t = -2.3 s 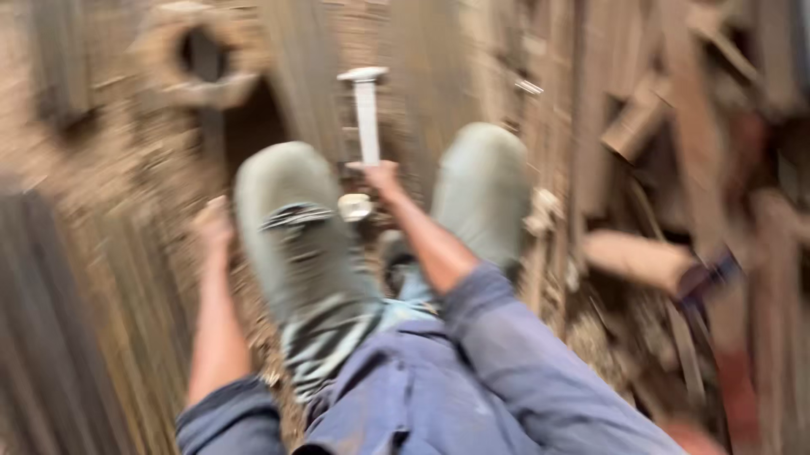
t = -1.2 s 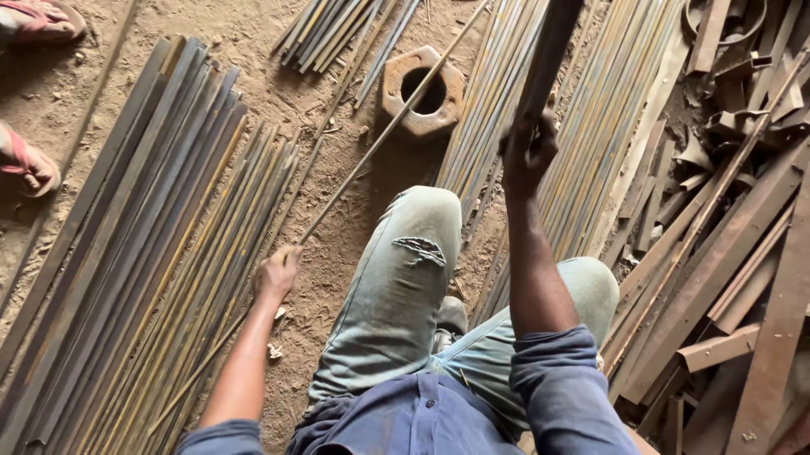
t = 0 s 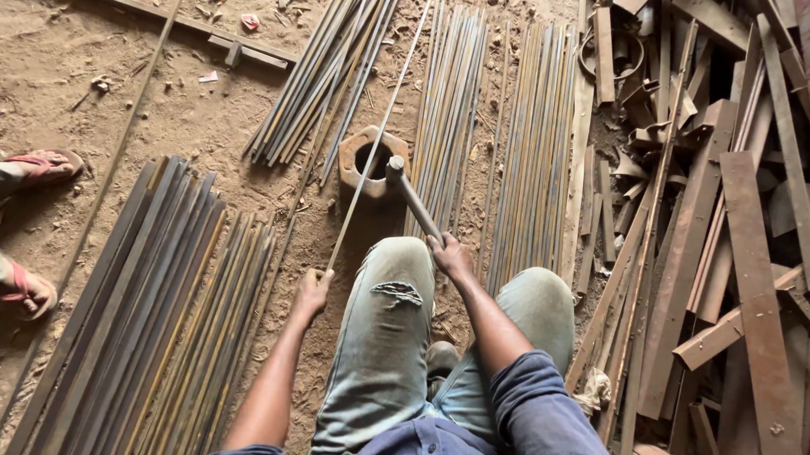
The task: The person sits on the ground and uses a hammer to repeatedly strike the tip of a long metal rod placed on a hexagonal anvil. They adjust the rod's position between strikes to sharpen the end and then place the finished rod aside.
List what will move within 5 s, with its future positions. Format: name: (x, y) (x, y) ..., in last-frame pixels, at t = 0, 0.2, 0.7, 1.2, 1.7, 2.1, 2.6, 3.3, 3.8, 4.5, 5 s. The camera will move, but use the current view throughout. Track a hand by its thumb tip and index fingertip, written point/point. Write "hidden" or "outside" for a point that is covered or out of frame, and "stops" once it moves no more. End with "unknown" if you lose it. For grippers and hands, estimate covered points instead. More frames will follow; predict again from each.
short-handled sledgehammer: (413, 201) (410, 196) (405, 190) (395, 179) (406, 196) (420, 195) (462, 113) (439, 116) (433, 97) (417, 197) (410, 199)
long thin square metal rod: (378, 139) (384, 149) (467, 112) (443, 120) (353, 175) (369, 150) (369, 163) (353, 195) (335, 243) (350, 185) (378, 178)
left hand: (330, 270)/(326, 271) (361, 239)/(363, 253) (465, 154)/(499, 165) (448, 178)/(475, 174) (316, 310)/(316, 324) (339, 239)/(342, 258) (329, 260)/(330, 272) (285, 337)/(291, 351) (259, 399)/(260, 400) (316, 298)/(310, 289) (368, 241)/(375, 247)
right hand: (430, 235)/(440, 233) (427, 234)/(436, 233) (427, 238)/(432, 232) (426, 242)/(430, 239) (422, 238)/(423, 249) (436, 230)/(432, 253) (447, 181)/(432, 186) (439, 175)/(427, 182) (446, 157)/(432, 170) (433, 224)/(436, 243) (429, 231)/(431, 248)

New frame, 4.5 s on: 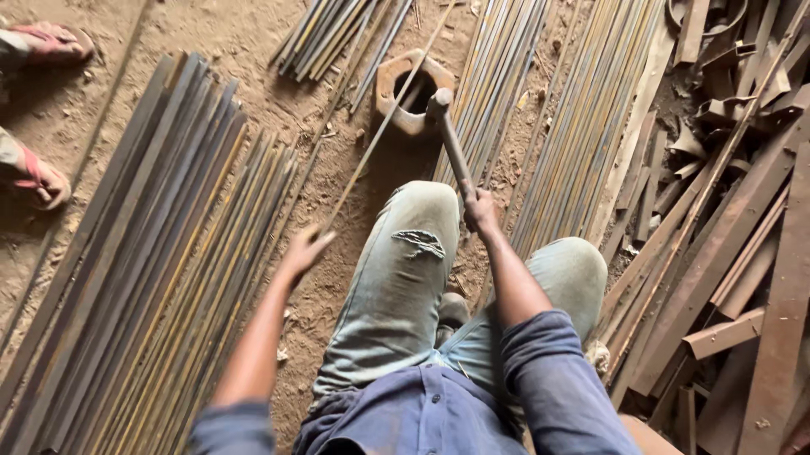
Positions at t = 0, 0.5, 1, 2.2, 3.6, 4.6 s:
short-handled sledgehammer: (453, 148) (445, 149) (435, 145) (530, 81) (450, 150) hidden
long thin square metal rod: (383, 124) (423, 120) (564, 64) (422, 85) (413, 102) (488, 68)
left hand: (333, 236)/(327, 226) (402, 187)/(407, 194) (547, 108)/(597, 112) (380, 167)/(375, 178) (369, 209)/(371, 222) (468, 89)/(498, 102)
right hand: (465, 180)/(463, 200) (460, 186)/(458, 205) (456, 188)/(452, 203) (529, 153)/(505, 172) (454, 191)/(462, 204) (457, 200)/(457, 211)

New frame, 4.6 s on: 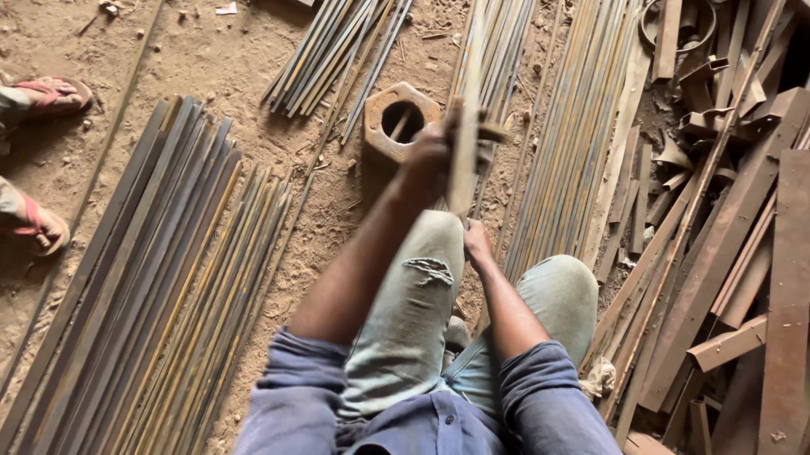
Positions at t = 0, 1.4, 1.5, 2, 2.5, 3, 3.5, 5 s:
short-handled sledgehammer: hidden (442, 174) (447, 177) (443, 162) (445, 166) (496, 103) (498, 70) (435, 164)
long thin square metal rod: (471, 95) (381, 214) (415, 216) (530, 199) (391, 147) (369, 190) (343, 228) (527, 99)
left hand: (453, 115)/(483, 125) (363, 261)/(368, 282) (405, 249)/(419, 250) (499, 135)/(529, 178) (376, 199)/(372, 218) (286, 340)/(288, 355) (259, 375)/(261, 375) (523, 153)/(561, 127)
right hand: (454, 219)/(455, 229) (450, 222)/(459, 220) (457, 218)/(461, 219) (454, 217)/(458, 218) (456, 210)/(457, 223) (485, 169)/(476, 179) (490, 135)/(477, 154) (453, 211)/(454, 222)

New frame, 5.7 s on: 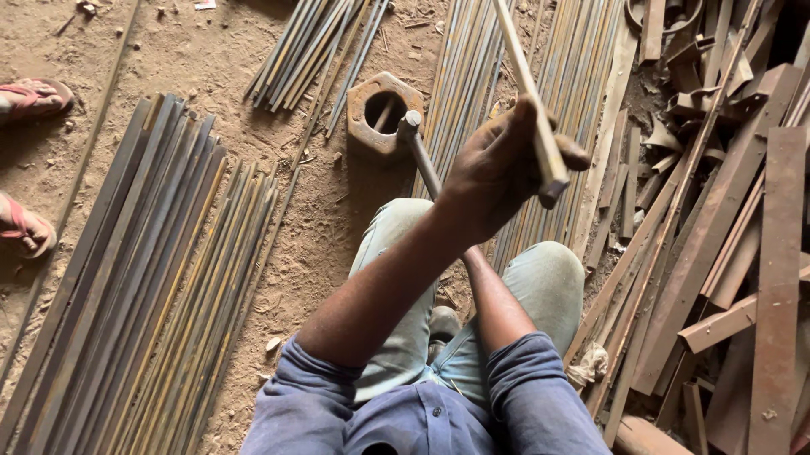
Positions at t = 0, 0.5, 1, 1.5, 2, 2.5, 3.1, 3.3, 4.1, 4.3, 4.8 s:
short-handled sledgehammer: (424, 162) (454, 137) (427, 143) (421, 158) (431, 154) (425, 161) (414, 137) (414, 142) (432, 159) (444, 154) (505, 87)
long thin square metal rod: (526, 88) (388, 115) (372, 182) (355, 137) (248, 99) (348, 115) (518, 143) (524, 151) (399, 179) (357, 187) (357, 189)
left hand: (506, 110)/(550, 129) (354, 218)/(357, 227) (337, 263)/(346, 275) (311, 258)/(320, 266) (140, 104)/(162, 103) unknown
right hand: (444, 203)/(441, 220) (460, 187)/(455, 209) (438, 188)/(446, 191) (438, 202)/(445, 206) (436, 206)/(449, 209) (438, 217)/(446, 213) (435, 209)/(444, 203) (429, 205)/(441, 190) (435, 211)/(437, 214) (442, 208)/(445, 212) (454, 156)/(463, 157)

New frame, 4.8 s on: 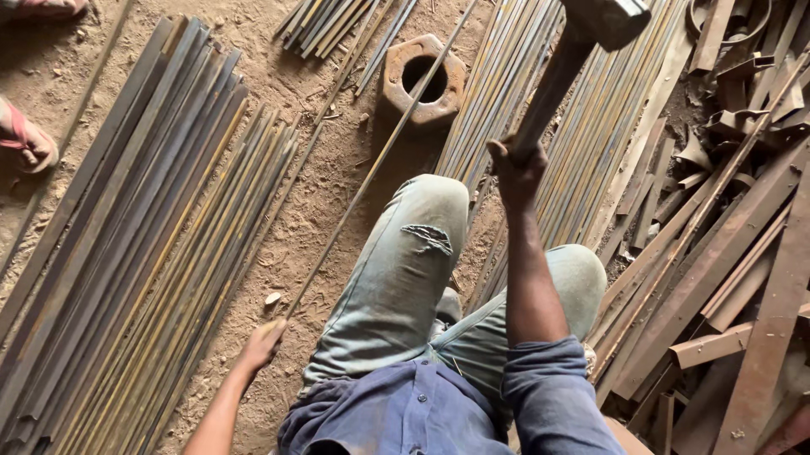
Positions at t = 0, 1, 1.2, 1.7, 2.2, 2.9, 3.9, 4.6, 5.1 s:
short-handled sledgehammer: (557, 78) (455, 147) (451, 131) (452, 144) (461, 139) (488, 123) (465, 148) stops
long thin square metal rod: (380, 161) (416, 118) (505, 117) (631, 100) (670, 88) (434, 81) (429, 90) (614, 92) (641, 72)
left hand: (289, 316)/(284, 338) (379, 203)/(380, 211) (464, 192)/(501, 159) (604, 127)/(654, 161) (657, 115)/(652, 174) (366, 192)/(366, 212) (373, 204)/(373, 214) (603, 160)/(624, 185) (629, 150)/(659, 162)
right hand: (492, 142)/(500, 144) (469, 208)/(477, 199) (466, 208)/(473, 199) (470, 215)/(474, 206) (471, 214)/(473, 206) (476, 196)/(481, 190) (459, 202)/(472, 196) (463, 207)/(472, 202) (461, 207)/(471, 203)

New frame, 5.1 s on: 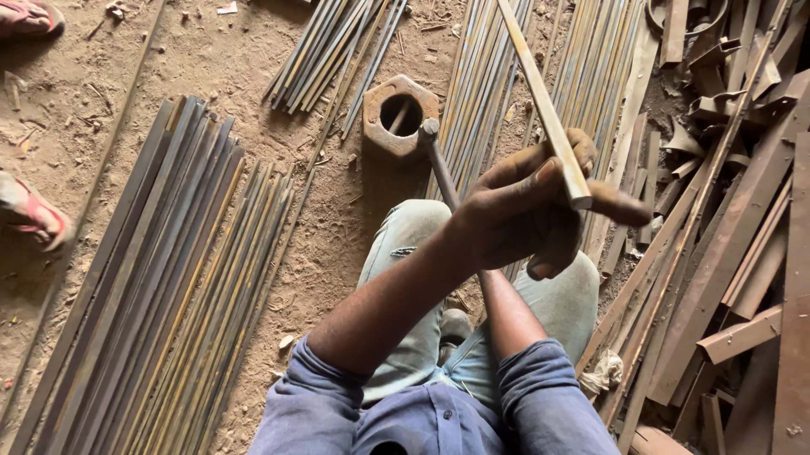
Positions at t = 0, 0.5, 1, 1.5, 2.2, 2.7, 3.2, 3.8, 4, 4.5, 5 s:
short-handled sledgehammer: (440, 169) (447, 159) (447, 167) (477, 108) (442, 173) (436, 166) (438, 172) (441, 172) (438, 173) (466, 122) (442, 146)
long thin square metal rod: (540, 95) (487, 97) (401, 107) (403, 116) (408, 133) (530, 95) (548, 82) (550, 79) (521, 87) (401, 126) (406, 128)
left hand: (546, 166)/(578, 172) (490, 243)/(478, 193) (355, 244)/(355, 262) (375, 212)/(375, 228) (380, 224)/(387, 239) (526, 169)/(574, 140) (540, 130)/(571, 167) (539, 126)/(582, 159) (508, 137)/(545, 162) (367, 220)/(369, 233) (370, 225)/(372, 239)
right hand: (451, 229)/(461, 223) (450, 229)/(462, 223) (457, 221)/(463, 209) (458, 179)/(466, 175) (446, 224)/(458, 219) (451, 227)/(458, 221) (450, 230)/(456, 225) (447, 229)/(451, 225) (445, 227)/(450, 224) (460, 193)/(465, 191) (447, 201)/(451, 194)

